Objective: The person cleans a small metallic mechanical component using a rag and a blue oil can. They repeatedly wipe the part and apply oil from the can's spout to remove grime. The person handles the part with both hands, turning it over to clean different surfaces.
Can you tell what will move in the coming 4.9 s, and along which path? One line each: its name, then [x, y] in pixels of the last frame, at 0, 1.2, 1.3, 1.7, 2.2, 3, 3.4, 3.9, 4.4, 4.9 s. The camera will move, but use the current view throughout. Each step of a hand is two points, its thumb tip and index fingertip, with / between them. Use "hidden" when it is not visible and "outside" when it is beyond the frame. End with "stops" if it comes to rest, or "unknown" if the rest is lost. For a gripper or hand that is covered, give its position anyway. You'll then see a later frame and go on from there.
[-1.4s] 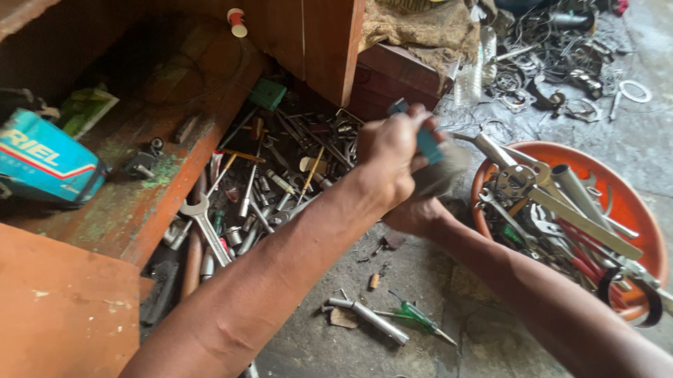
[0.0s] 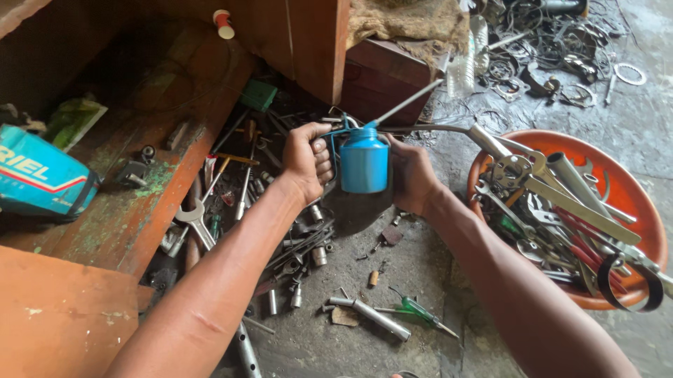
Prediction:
blue oil can with long spout: [364, 163] [375, 140] [375, 145] [374, 164] [340, 166] [325, 177] [330, 176] [332, 180] [333, 182] [329, 186]
dark grey rag: [366, 207] [387, 172] [379, 189] [385, 199] [394, 215] [370, 256] stops
small grey-brown rag: hidden [450, 204] [450, 204] [450, 204] [450, 204] [450, 204] [413, 200] [401, 201] [382, 196] [350, 208]
left hand: [324, 124]/[305, 147] [354, 133]/[362, 146] [354, 135]/[360, 146] [349, 152]/[355, 166] [301, 147]/[309, 158] [294, 158]/[301, 164] [302, 158]/[308, 168] [314, 164]/[322, 160] [315, 164]/[322, 163] [314, 165]/[307, 185]
right hand: [393, 132]/[363, 145] [400, 138]/[371, 136] [391, 144]/[361, 143] [405, 139]/[369, 147] [399, 148]/[374, 169] [399, 245]/[403, 241] [420, 209]/[420, 206] [410, 191]/[411, 184] [376, 174]/[369, 171] [353, 195]/[346, 181]

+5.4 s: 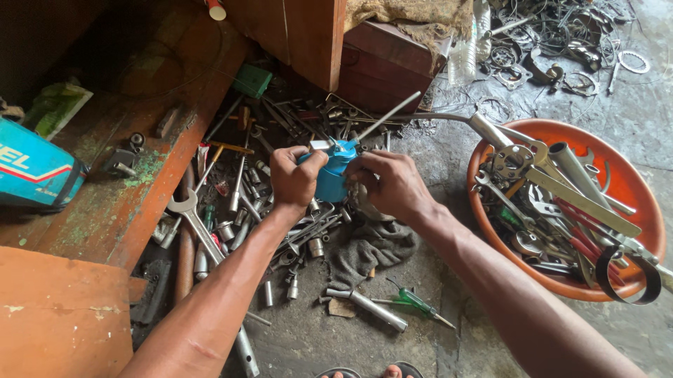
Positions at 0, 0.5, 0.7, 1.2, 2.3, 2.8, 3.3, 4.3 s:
blue oil can with long spout: [333, 173] [336, 172] [337, 172] [335, 169] [346, 190] [345, 228] [336, 244] [333, 216]
small grey-brown rag: [367, 202] [365, 198] [362, 196] [363, 193] [386, 206] [390, 211] [378, 213] [423, 194]
left hand: [322, 155]/[314, 176] [325, 152]/[318, 173] [327, 152]/[321, 173] [320, 149]/[314, 170] [338, 181]/[333, 195] [335, 197]/[350, 198] [338, 209]/[327, 209] [321, 193]/[311, 199]
right hand: [357, 173]/[347, 167] [362, 176]/[350, 173] [363, 171]/[352, 164] [364, 175]/[347, 168] [377, 181]/[371, 173] [371, 201]/[364, 199] [352, 213]/[346, 210] [431, 184]/[420, 181]

